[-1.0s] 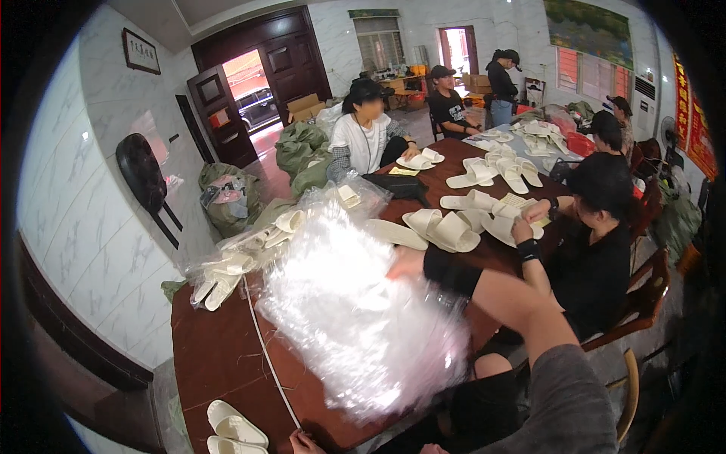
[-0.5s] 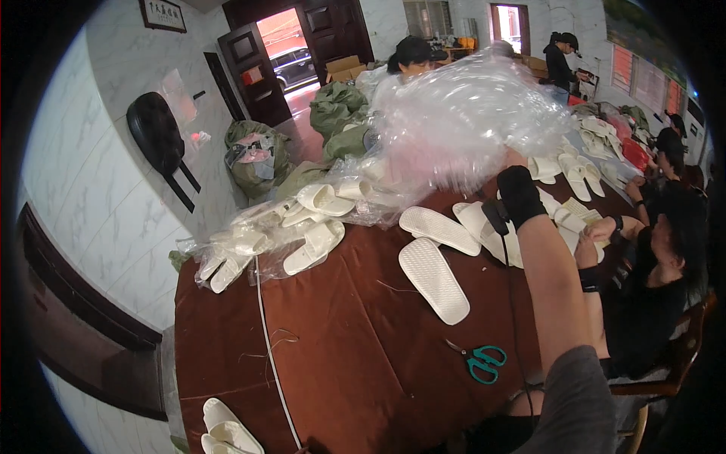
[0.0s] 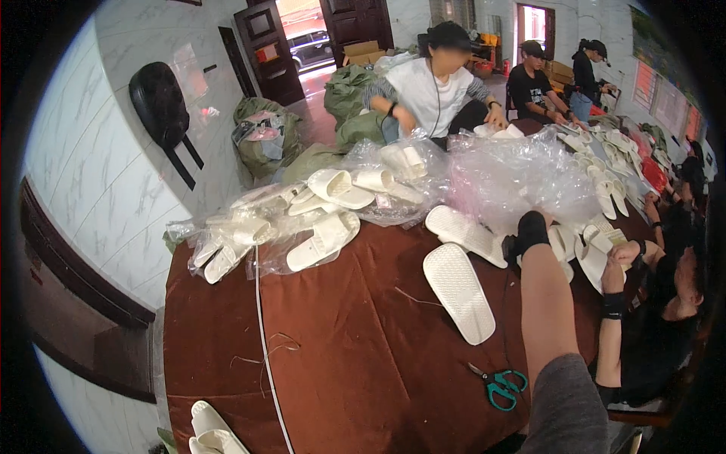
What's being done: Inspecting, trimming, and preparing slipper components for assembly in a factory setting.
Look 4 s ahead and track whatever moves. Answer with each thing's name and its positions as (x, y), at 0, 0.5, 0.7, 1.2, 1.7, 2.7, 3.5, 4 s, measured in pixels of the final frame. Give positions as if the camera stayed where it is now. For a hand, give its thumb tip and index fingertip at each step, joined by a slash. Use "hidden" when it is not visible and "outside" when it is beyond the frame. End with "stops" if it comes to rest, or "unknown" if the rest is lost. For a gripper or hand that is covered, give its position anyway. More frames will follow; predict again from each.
white slipper: (204, 448) (204, 448) (204, 448) (237, 436) (298, 448) outside stops
white slipper: (217, 429) (217, 429) (217, 429) (257, 414) (322, 419) (311, 439) stops
teal-handled scissors: (498, 385) (498, 385) (498, 385) (503, 383) (486, 374) outside outside (439, 406)
left hand: outside outside outside (255, 429)/(239, 421) (322, 446)/(311, 436) outside/(299, 452) outside outside
right hand: (522, 198)/(526, 193) (534, 193)/(535, 187) (545, 204)/(541, 199) (482, 373)/(478, 362) (504, 369)/(499, 349) (325, 451)/(321, 448) (314, 435)/(309, 432) (439, 381)/(446, 367)

